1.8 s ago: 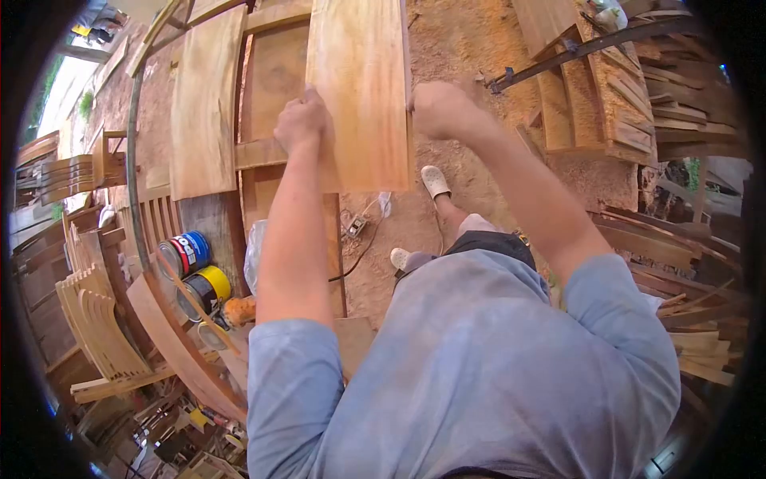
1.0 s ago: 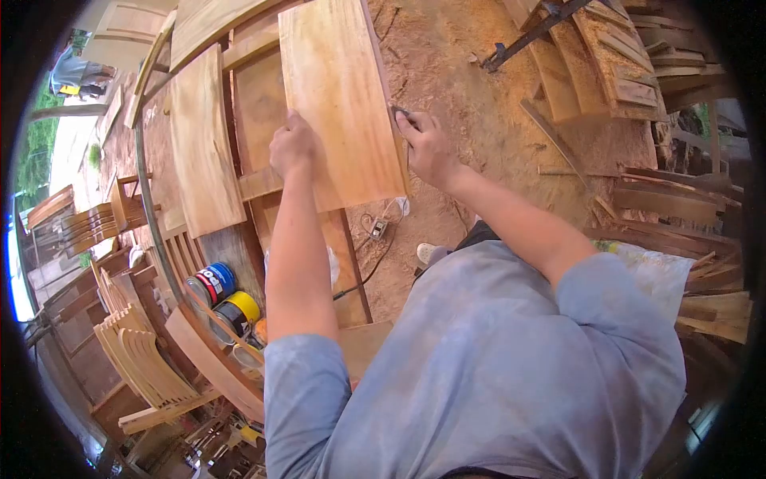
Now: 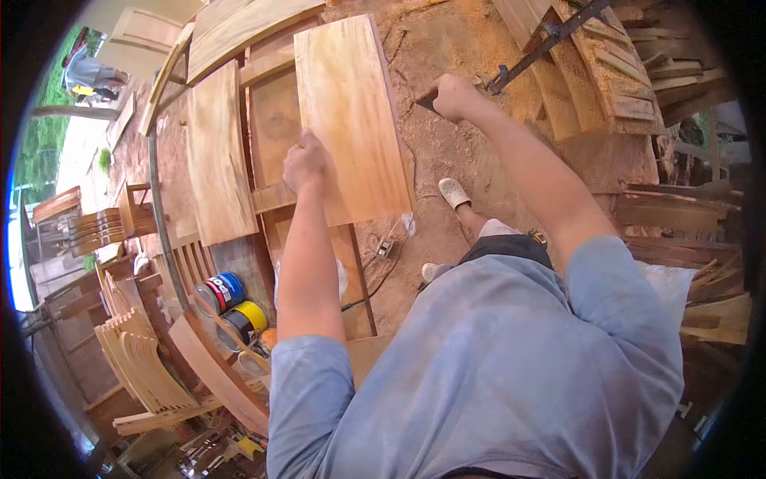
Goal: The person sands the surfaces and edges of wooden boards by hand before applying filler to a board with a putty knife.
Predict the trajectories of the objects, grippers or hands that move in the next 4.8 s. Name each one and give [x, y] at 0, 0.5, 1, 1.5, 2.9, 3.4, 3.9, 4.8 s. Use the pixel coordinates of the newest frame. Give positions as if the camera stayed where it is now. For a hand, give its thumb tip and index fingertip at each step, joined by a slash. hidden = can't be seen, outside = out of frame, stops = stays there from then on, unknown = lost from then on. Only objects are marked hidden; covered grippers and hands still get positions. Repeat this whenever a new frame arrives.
black flat putty scraper: [430, 101] [406, 129] [461, 157] [512, 189] [339, 370] [323, 390] [319, 388] [443, 174]
left hand: [305, 130]/[303, 150] [305, 129]/[304, 150] [308, 130]/[306, 146] [303, 131]/[307, 146] [383, 389]/[398, 386] [399, 387]/[413, 385] [399, 393]/[413, 388] [332, 308]/[342, 295]
right hand: [436, 102]/[433, 97] [419, 132]/[412, 128] [424, 207]/[424, 202] [515, 194]/[500, 178] [342, 371]/[327, 368] [333, 388]/[332, 388] [318, 388]/[318, 381] [443, 193]/[427, 178]

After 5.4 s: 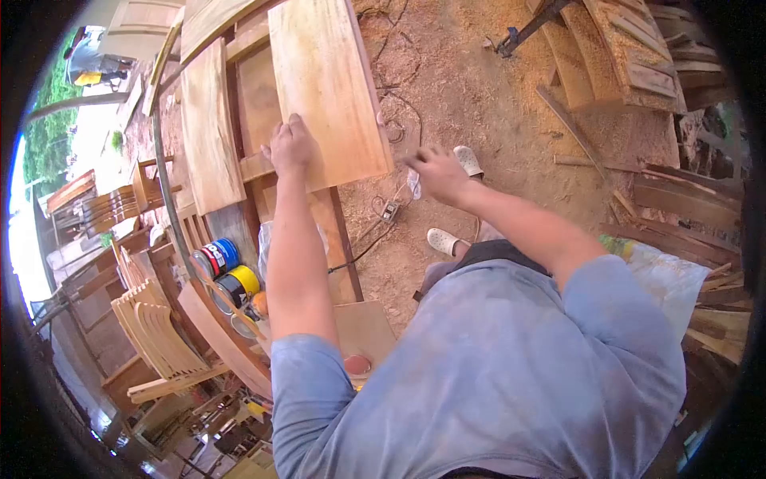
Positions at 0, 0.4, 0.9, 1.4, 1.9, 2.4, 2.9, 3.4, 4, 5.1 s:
light wooden board with straight edges: [327, 86] [324, 93] [327, 94] [324, 88] [325, 88] [326, 91] [326, 84] [322, 77] [269, 79] [310, 104]
black flat putty scraper: [413, 160] [378, 87] [392, 137] [411, 139] [419, 153] [388, 131] [407, 191] [488, 118] [454, 34] [425, 48]
left hand: [292, 118]/[293, 118] [290, 116]/[291, 119] [291, 113]/[289, 115] [291, 114]/[290, 116] [291, 114]/[290, 118] [292, 114]/[292, 117] [293, 114]/[289, 118] [362, 177]/[356, 172] [330, 174]/[323, 173] [381, 172]/[374, 164]
right hand: [421, 166]/[402, 149] [391, 94]/[382, 86] [403, 141]/[404, 133] [422, 157]/[406, 140] [430, 161]/[412, 139] [402, 137]/[400, 133] [416, 214]/[417, 206] [493, 115]/[481, 104] [462, 22]/[447, 23] [430, 36]/[416, 43]

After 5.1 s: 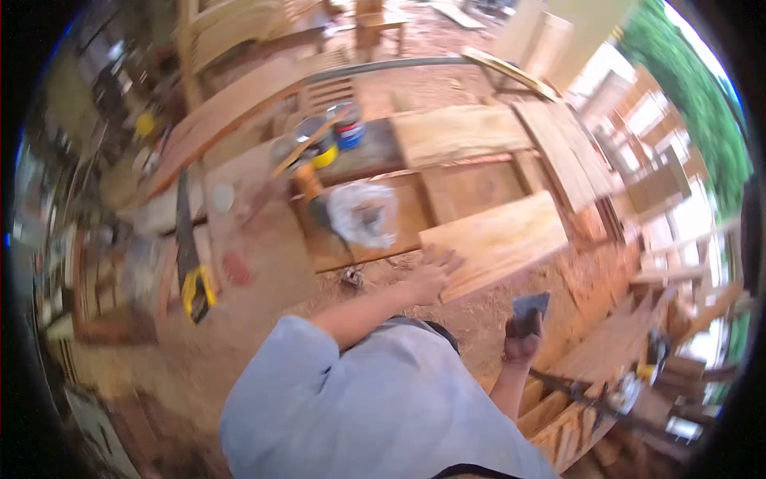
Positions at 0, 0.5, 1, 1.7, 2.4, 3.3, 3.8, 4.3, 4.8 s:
light wooden board with straight edges: [496, 243] [474, 235] [474, 235] [474, 235] [474, 235] [515, 243] [527, 209] [533, 210] [544, 210]
black flat putty scraper: [529, 313] [420, 260] [291, 232] [250, 213] [257, 213] [564, 358] [567, 265] [588, 264] [597, 199]
left hand: [437, 291]/[440, 285] [348, 276]/[349, 276] [285, 311]/[287, 325] [269, 312]/[279, 322] [276, 313]/[282, 327] [426, 282]/[428, 274] [443, 262]/[452, 252] [456, 257]/[468, 238] [458, 257]/[471, 242]
right hand: [537, 314]/[532, 307] [428, 257]/[423, 235] [291, 236]/[285, 225] [253, 221]/[253, 215] [259, 220]/[255, 217] [569, 362]/[570, 350] [573, 270]/[572, 260] [593, 268]/[596, 259] [596, 207]/[600, 198]

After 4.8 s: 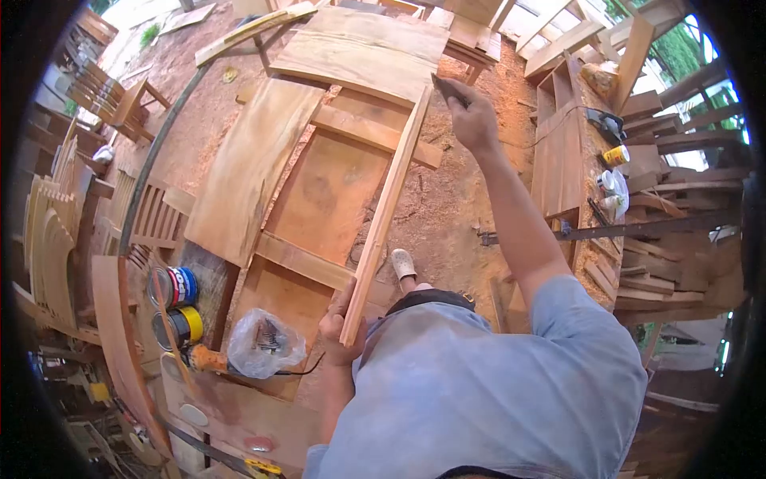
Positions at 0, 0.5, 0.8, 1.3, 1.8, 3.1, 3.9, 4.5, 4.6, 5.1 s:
light wooden board with straight edges: [388, 210] [384, 212] [381, 212] [380, 208] [379, 207] [382, 207] [381, 212] [375, 216] [372, 218] [367, 222]
black flat putty scraper: [442, 87] [444, 86] [437, 91] [445, 81] [451, 88] [441, 96] [442, 89] [434, 68] [430, 68] [427, 82]
right hand: [449, 98]/[444, 82] [458, 96]/[448, 82] [448, 95]/[436, 87] [460, 87]/[441, 77] [468, 95]/[447, 86] [465, 97]/[441, 91] [463, 93]/[442, 84] [437, 60]/[433, 58] [427, 65]/[427, 59] [410, 71]/[414, 69]

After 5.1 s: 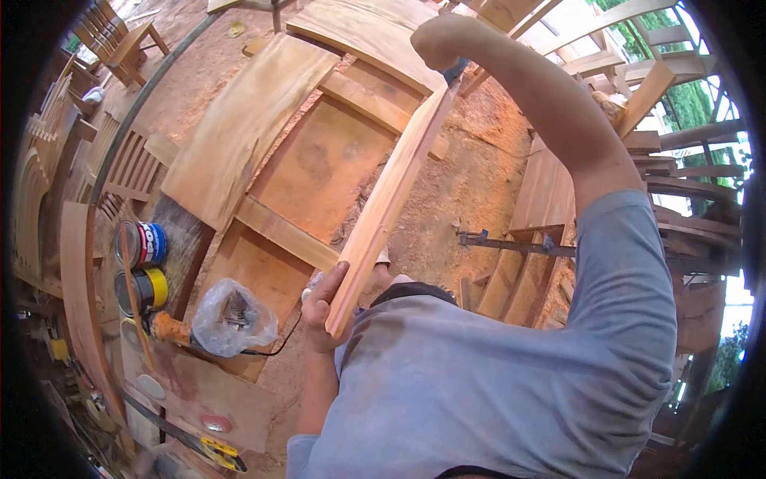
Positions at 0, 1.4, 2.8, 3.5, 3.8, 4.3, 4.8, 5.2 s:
black flat putty scraper: [455, 71] [472, 81] [462, 99] [466, 120] [462, 101] [459, 121] [460, 108] [440, 153]
right hand: [441, 56]/[444, 56] [488, 88]/[470, 79] [484, 108]/[459, 97] [485, 132]/[463, 115] [483, 109]/[460, 96] [472, 142]/[452, 122] [481, 121]/[459, 102] [472, 167]/[443, 147]

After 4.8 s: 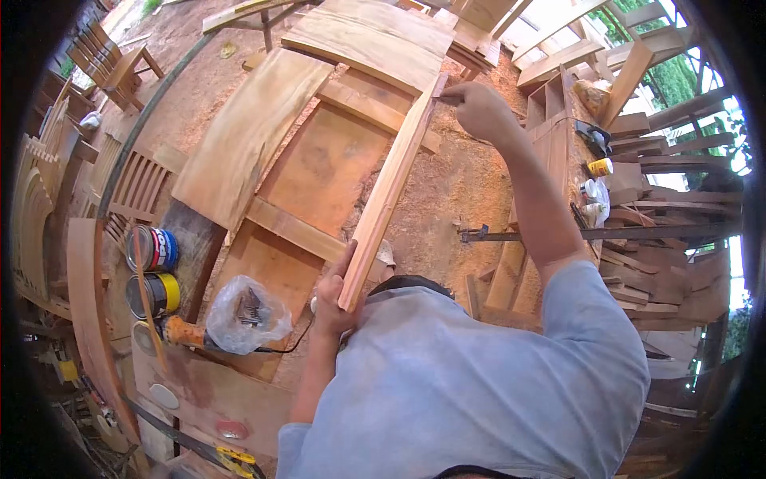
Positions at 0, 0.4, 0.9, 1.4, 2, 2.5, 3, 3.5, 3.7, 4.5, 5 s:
black flat putty scraper: [446, 99] [432, 140] [445, 139] [427, 154] [441, 162] [420, 172] [433, 182] [416, 172] [423, 179] [410, 181] [399, 221]
left hand: [360, 285]/[361, 262] [354, 286]/[359, 255] [355, 287]/[359, 260] [351, 286]/[355, 248] [358, 280]/[361, 252] [358, 283]/[351, 271] stops
right hand: [466, 109]/[445, 95] [462, 148]/[434, 134] [463, 153]/[439, 134] [457, 164]/[428, 150] [460, 174]/[440, 154] [450, 183]/[421, 165] [451, 195]/[432, 170] [444, 186]/[418, 172] [445, 193]/[422, 174] [438, 200]/[408, 183] [422, 251]/[404, 220]

